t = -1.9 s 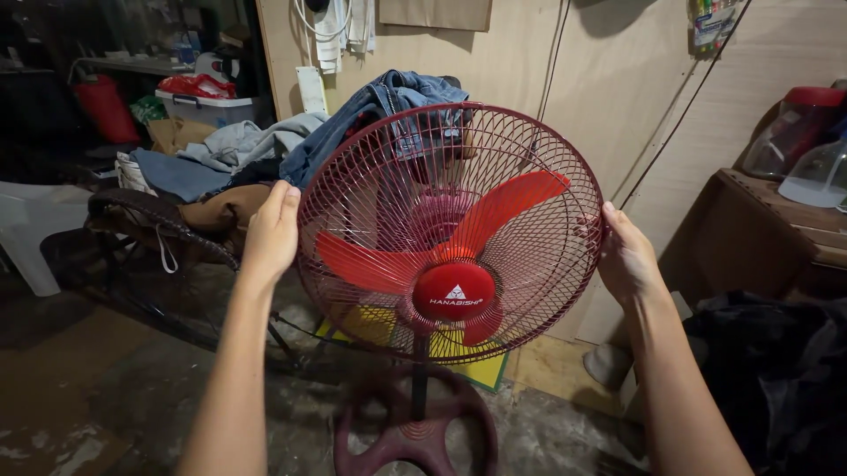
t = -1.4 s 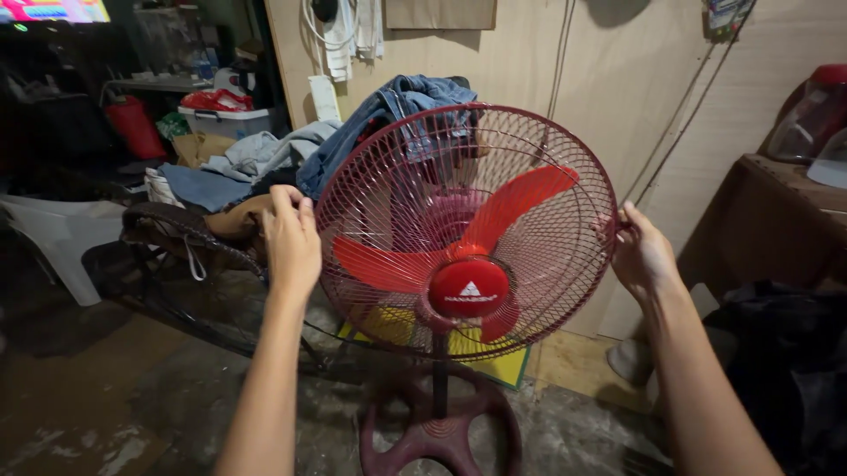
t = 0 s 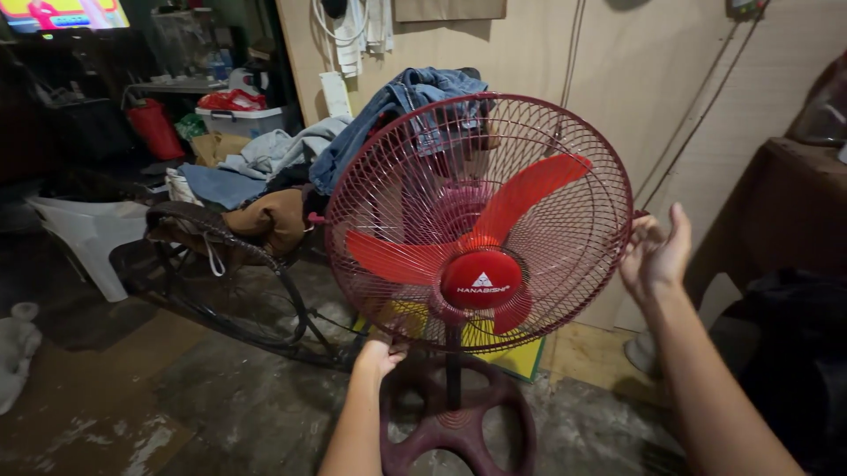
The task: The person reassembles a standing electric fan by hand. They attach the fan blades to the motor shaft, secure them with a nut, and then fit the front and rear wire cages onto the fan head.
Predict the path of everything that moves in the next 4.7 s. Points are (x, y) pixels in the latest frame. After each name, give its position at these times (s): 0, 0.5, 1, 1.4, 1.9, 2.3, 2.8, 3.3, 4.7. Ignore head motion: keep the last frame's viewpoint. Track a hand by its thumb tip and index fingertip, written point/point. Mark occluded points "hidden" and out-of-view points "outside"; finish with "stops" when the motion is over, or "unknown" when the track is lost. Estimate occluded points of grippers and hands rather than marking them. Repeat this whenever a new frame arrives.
maroon front fan cage with red logo badge: (480, 249) (478, 242) (481, 245) (480, 246) (478, 252) (468, 256) (452, 280) (332, 454) outside
left hand: (395, 317)/(396, 322) (283, 238)/(299, 239) (406, 200)/(347, 159) (411, 209)/(346, 161) (389, 197)/(326, 164) (312, 205)/(300, 204) (248, 226)/(256, 226) (208, 331)/(213, 336) (417, 466)/(428, 435)
right hand: (671, 218)/(633, 231) (540, 343)/(519, 339) (555, 331)/(532, 314) (558, 329)/(537, 310) (545, 336)/(508, 322) (539, 342)/(511, 339) (537, 347)/(507, 359) (486, 472)/outside outside

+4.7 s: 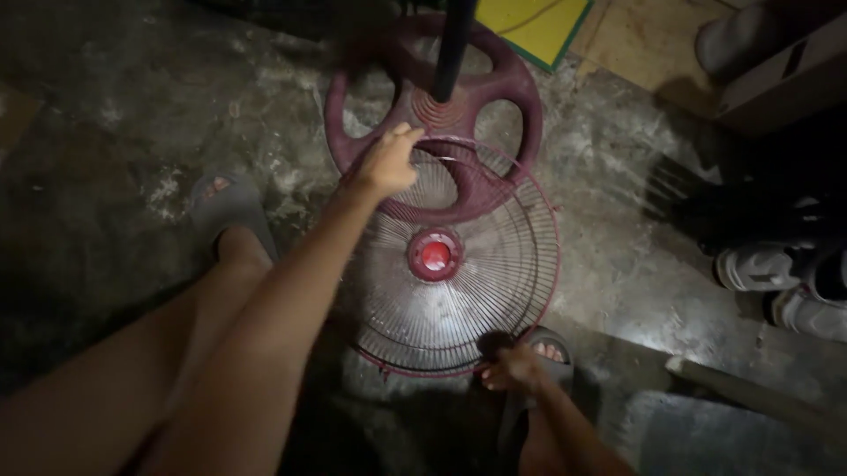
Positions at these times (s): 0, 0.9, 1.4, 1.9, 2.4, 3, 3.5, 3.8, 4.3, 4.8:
maroon front fan cage with red logo badge: (435, 255) outside stops

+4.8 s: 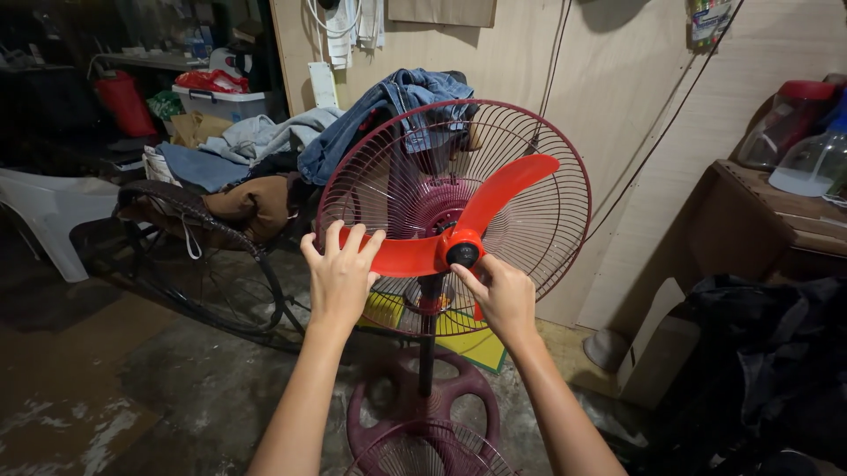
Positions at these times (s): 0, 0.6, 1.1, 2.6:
right hand: (454, 269)/(477, 269) (454, 266)/(479, 263) (459, 275)/(468, 250) (453, 269)/(475, 259)

